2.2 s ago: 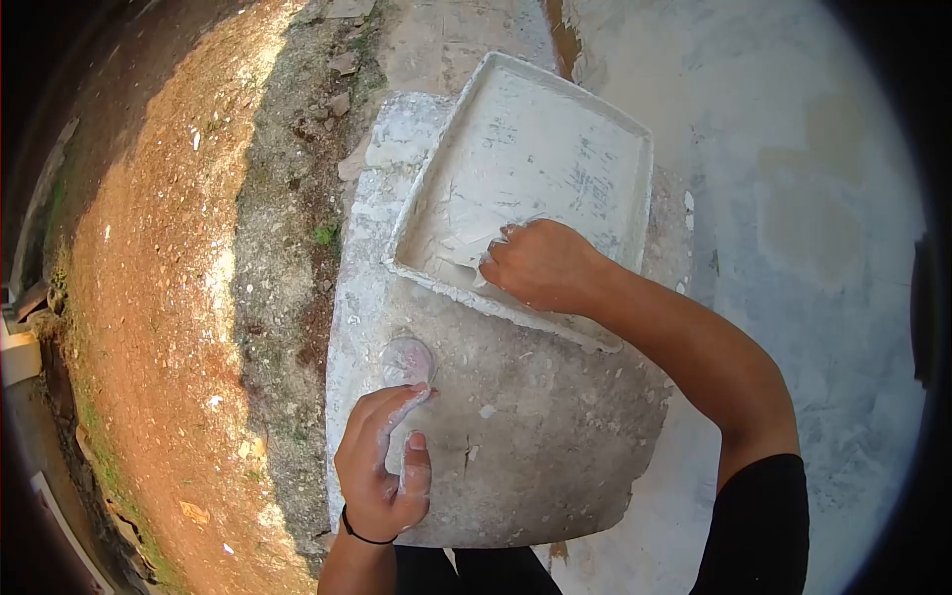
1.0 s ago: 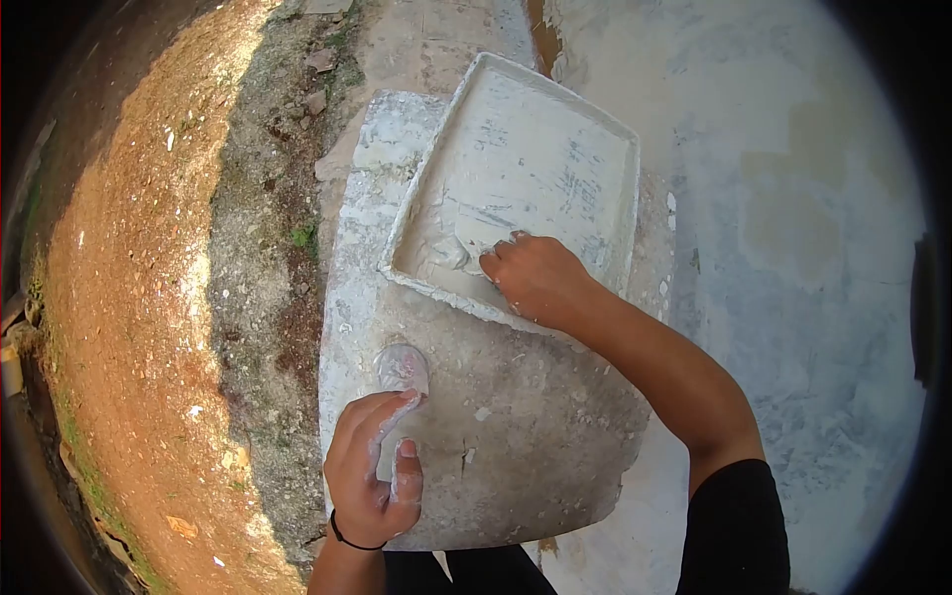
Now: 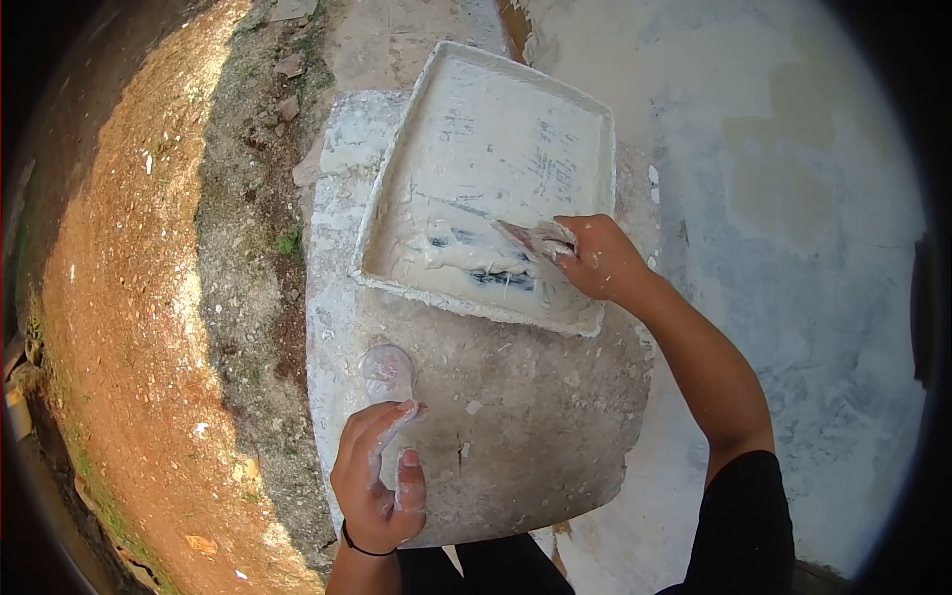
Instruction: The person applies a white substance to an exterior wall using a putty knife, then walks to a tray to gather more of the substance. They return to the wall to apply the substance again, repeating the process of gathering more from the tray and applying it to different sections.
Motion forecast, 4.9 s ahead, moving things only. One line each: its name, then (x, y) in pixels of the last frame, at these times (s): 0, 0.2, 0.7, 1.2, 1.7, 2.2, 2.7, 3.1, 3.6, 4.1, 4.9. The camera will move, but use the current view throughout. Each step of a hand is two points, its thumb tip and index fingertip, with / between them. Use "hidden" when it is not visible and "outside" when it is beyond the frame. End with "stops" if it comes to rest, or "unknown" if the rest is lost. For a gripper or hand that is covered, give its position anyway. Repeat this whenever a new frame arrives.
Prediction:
red plaster-covered putty knife: (535, 239) (527, 247) (488, 232) (508, 215) (597, 248) outside outside outside outside outside outside
left hand: (410, 452)/(402, 405) (403, 458)/(404, 410) (394, 464)/(388, 419) (401, 474)/(390, 427) (444, 524)/(434, 477) unknown
right hand: (561, 257)/(552, 231) (550, 265)/(540, 236) (511, 225)/(500, 206) (539, 211)/(533, 193) (630, 257)/(597, 238) outside outside outside outside outside outside

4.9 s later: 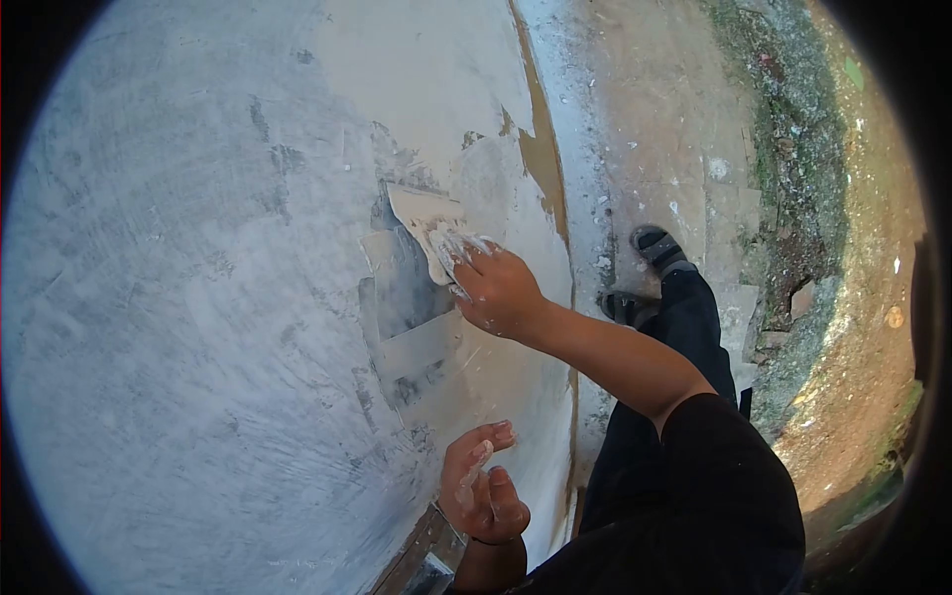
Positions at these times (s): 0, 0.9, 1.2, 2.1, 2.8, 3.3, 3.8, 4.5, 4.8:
red plaster-covered putty knife: (430, 226) (416, 274) (424, 362) (439, 400) (425, 275) (438, 415) (464, 390) (427, 263) (454, 175)
left hand: (498, 470)/(486, 440) (477, 514)/(457, 490) (469, 523)/(441, 497) (477, 516)/(446, 488) (464, 499)/(442, 479) (462, 510)/(433, 491) (456, 531)/(418, 510) (463, 521)/(428, 500) (451, 525)/(428, 497)
right hand: (459, 296)/(453, 264) (454, 350)/(445, 318) (457, 424)/(445, 405) (473, 454)/(461, 435) (448, 344)/(440, 309) (476, 467)/(458, 445) (492, 393)/(467, 381) (448, 241)/(429, 213) (488, 161)/(473, 137)

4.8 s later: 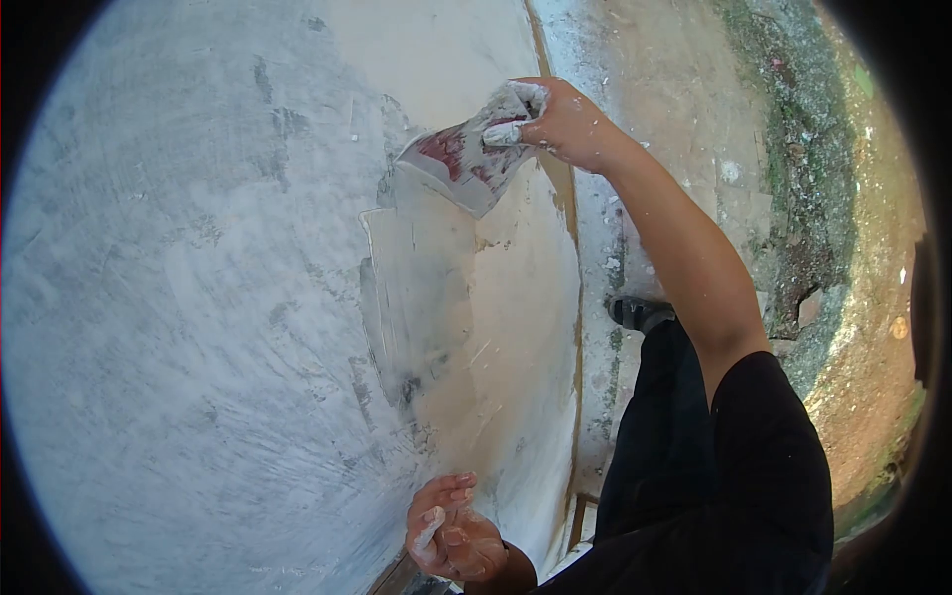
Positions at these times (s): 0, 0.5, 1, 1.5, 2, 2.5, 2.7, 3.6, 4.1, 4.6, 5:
red plaster-covered putty knife: (469, 153) (436, 273) (442, 439) (496, 165) (422, 380) outside outside outside outside (612, 593) (612, 591)
left hand: (455, 538)/(430, 505) (459, 545)/(448, 508) (446, 581)/(435, 547) (471, 573)/(457, 545) (497, 586)/(477, 564) outside outside outside outside outside outside
right hand: (506, 139)/(491, 115) (457, 345)/(446, 303) (480, 487)/(462, 471) (510, 196)/(518, 157) (451, 433)/(433, 411) outside/(512, 591) outside outside outside outside/(608, 593) (606, 593)/(609, 591)

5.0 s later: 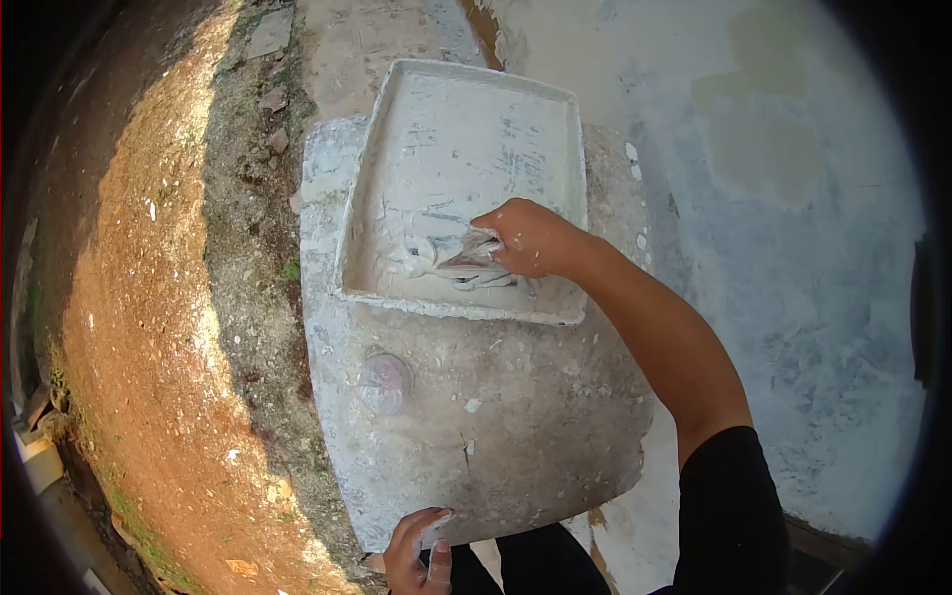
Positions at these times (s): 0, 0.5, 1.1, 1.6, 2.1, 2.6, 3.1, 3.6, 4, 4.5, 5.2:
red plaster-covered putty knife: (473, 254) (474, 249) (451, 249) (444, 239) (483, 272) (457, 246) (486, 257) (500, 276) (478, 269) (470, 274) (468, 264)
left hand: (450, 541)/(444, 514) (461, 535)/(461, 510) (466, 545)/(465, 520) (470, 554)/(468, 532) (478, 550)/(476, 528) (464, 537)/(462, 513) (428, 536)/(423, 508) (422, 543)/(422, 515) (422, 541)/(420, 513) (416, 534)/(418, 506) (409, 527)/(406, 503)
right hand: (504, 251)/(480, 233) (501, 247)/(469, 227) (466, 235)/(443, 226) (466, 216)/(448, 200) (502, 261)/(473, 248) (485, 233)/(455, 214) (524, 267)/(507, 242) (537, 301)/(522, 290) (515, 280)/(496, 261) (505, 284)/(492, 268) (502, 291)/(491, 281)

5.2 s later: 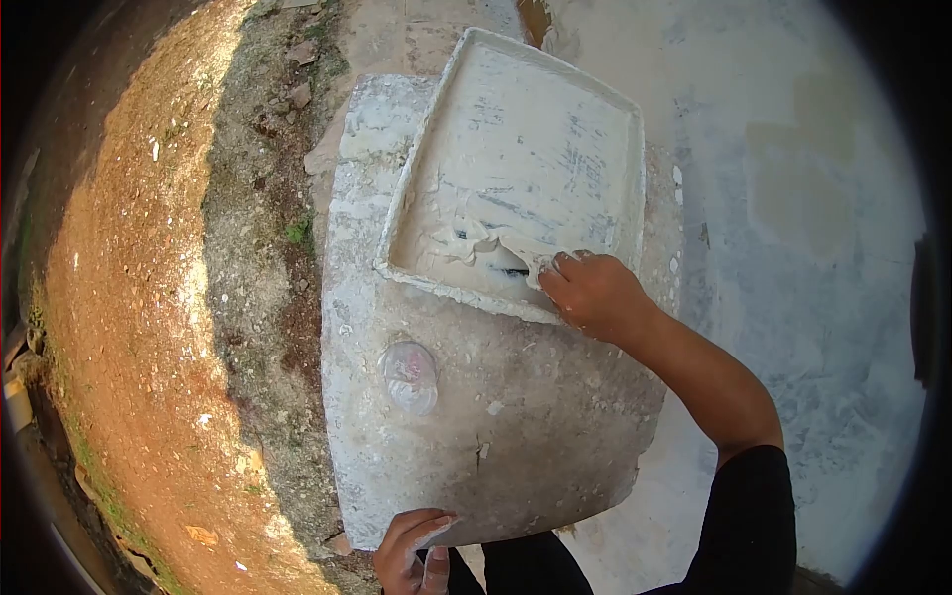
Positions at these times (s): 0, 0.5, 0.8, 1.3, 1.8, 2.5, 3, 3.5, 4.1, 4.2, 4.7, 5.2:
red plaster-covered putty knife: (528, 260) (553, 238) (551, 214) (555, 213) (541, 225) (548, 236) (651, 281) outside hidden hidden hidden outside
left hand: (445, 545)/(439, 518) (448, 549)/(449, 521) (450, 550)/(447, 522) (462, 545)/(458, 519) (500, 479)/(489, 428) (484, 465)/(478, 420) (528, 576)/(526, 540) unknown
right hand: (559, 295)/(551, 282) (585, 274)/(581, 249) (575, 217)/(562, 185) (582, 205)/(564, 180) (565, 209)/(543, 188) (571, 209)/(560, 182) (690, 262)/(669, 224) unknown

